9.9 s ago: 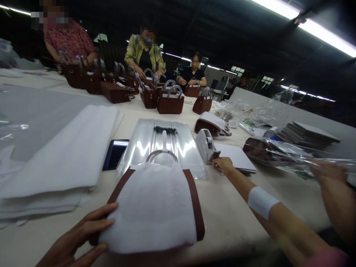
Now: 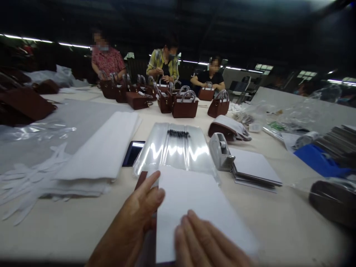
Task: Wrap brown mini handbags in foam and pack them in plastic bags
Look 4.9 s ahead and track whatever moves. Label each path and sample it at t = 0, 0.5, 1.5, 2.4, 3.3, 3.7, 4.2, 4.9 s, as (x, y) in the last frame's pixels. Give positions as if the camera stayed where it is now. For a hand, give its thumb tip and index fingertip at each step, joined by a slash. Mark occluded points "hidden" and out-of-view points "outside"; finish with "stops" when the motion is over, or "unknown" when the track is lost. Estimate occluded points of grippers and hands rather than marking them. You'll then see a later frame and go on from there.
foam-wrapped brown mini handbag: (142, 182) (213, 198) (140, 192) stops
white cardboard sheet: (197, 215) (173, 212) (180, 189) stops
left hand: (151, 189)/(154, 173) (144, 195)/(146, 180) unknown
right hand: (192, 249)/(182, 232) (181, 244)/(171, 224) (182, 158)/(179, 157) (179, 164)/(178, 162) (179, 160)/(179, 163) (178, 152)/(181, 156) (178, 148)/(179, 150) (174, 152)/(170, 145)

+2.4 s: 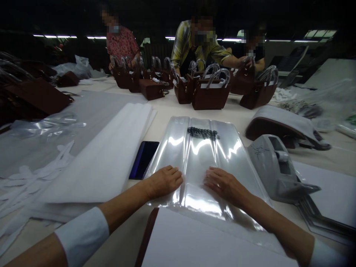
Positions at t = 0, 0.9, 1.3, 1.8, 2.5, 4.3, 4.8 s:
clear plastic bag with black logo: (201, 167) (204, 168) (202, 166) (202, 164) (201, 160) (202, 89) (215, 25)
left hand: (177, 178)/(181, 180) (198, 181)/(198, 174) (204, 173)/(199, 166) (200, 164)/(199, 160) (195, 156)/(189, 160) (175, 90)/(167, 78) (145, 49)/(118, 38)
right hand: (207, 185)/(204, 179) (207, 179)/(207, 183) (207, 167)/(211, 172) (209, 164)/(210, 166) (201, 169)/(195, 156) (230, 111)/(231, 102) (225, 78)/(275, 35)

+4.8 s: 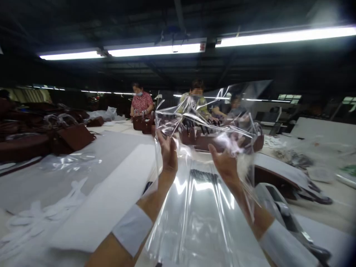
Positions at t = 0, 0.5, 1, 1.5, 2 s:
clear plastic bag with black logo: (206, 130) (200, 182) (207, 222) (218, 224) (240, 176)
left hand: (172, 142)/(157, 129) (183, 182)/(175, 168) (159, 247)/(169, 228) (170, 224)/(175, 220) (153, 244)/(148, 234)
right hand: (215, 149)/(238, 133) (210, 195)/(216, 179) outside/(235, 266) (288, 256)/(281, 249) outside

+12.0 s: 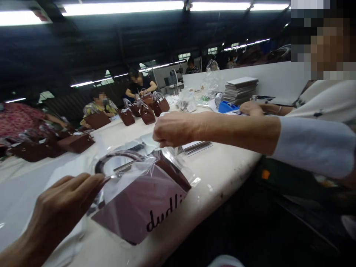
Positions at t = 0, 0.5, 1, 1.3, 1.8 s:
foam-wrapped brown mini handbag: (139, 185) (141, 173) (135, 164) (137, 184) (127, 188)
white cardboard sheet: (142, 208) (142, 199) (134, 185) (139, 202) (130, 206)
clear plastic bag with black logo: (142, 191) (142, 184) (137, 169) (142, 175) (129, 177)
right hand: (169, 143)/(169, 143) (169, 128)/(176, 124) (168, 135)/(174, 134) (158, 153)/(158, 146) (134, 145)/(139, 142)

